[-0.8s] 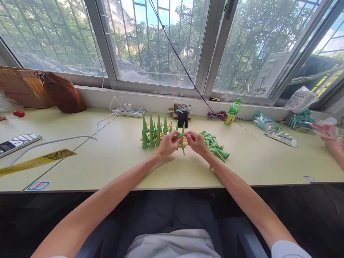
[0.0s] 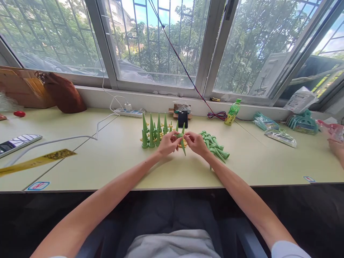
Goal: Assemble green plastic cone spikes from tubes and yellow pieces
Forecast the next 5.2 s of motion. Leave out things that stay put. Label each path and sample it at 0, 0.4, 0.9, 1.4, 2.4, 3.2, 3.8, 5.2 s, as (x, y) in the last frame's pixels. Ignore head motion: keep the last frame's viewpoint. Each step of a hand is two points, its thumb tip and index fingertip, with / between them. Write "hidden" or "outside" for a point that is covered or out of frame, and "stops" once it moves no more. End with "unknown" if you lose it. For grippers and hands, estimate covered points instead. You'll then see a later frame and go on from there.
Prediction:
green plastic cone spike: (183, 145) (183, 145) (182, 145) (182, 145) (183, 144) (183, 141) (183, 141) (180, 137)
right hand: (184, 136)/(183, 139) (184, 136)/(184, 141) (184, 136)/(190, 144) (184, 136)/(187, 145) (184, 134)/(187, 145) (185, 134)/(188, 144) (187, 132)/(191, 143) (184, 136)/(185, 146)

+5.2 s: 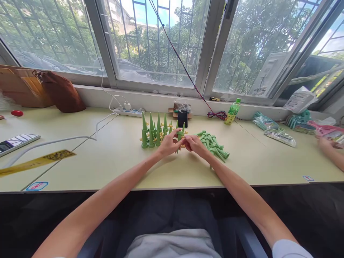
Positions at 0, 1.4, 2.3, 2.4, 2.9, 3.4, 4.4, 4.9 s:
left hand: (185, 140)/(183, 130) (183, 143)/(183, 135) (181, 144)/(182, 137) (181, 144)/(182, 137) (180, 142)/(181, 135) (182, 142)/(181, 136) (183, 143)/(182, 137) (183, 143)/(182, 139)
right hand: (184, 136)/(185, 146) (181, 141)/(183, 148) stops

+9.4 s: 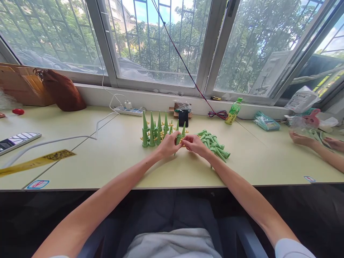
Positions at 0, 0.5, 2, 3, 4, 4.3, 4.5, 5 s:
right hand: (180, 141)/(184, 144) (180, 141)/(183, 145) (183, 137)/(187, 142) (185, 137)/(190, 141) (182, 138)/(185, 142) (184, 134)/(186, 140) (184, 134)/(187, 140) (185, 133)/(191, 139)

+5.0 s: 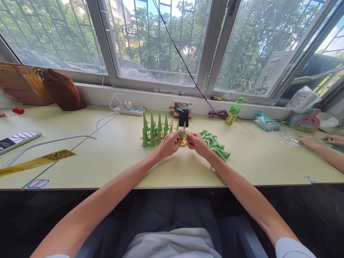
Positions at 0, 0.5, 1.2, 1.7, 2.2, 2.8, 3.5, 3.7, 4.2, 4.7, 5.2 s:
green plastic cone spike: (182, 135) (181, 140) (181, 143) (181, 141) (181, 141) (180, 141) (180, 141) (179, 143) (178, 144) stops
left hand: (182, 140)/(186, 134) (183, 137)/(183, 136) (185, 135)/(180, 135) (183, 133)/(179, 134) (183, 139)/(183, 140) (182, 133)/(179, 134) (184, 133)/(181, 132) (185, 134)/(183, 134) (185, 134)/(184, 138) stops
right hand: (186, 132)/(191, 139) (183, 133)/(190, 139) (183, 134)/(188, 141) (184, 135)/(189, 141) (184, 134)/(190, 139) (184, 135)/(188, 141) (183, 133)/(187, 142) (181, 135)/(185, 143) (182, 134)/(185, 144) (183, 135)/(186, 142) (181, 138)/(181, 139)

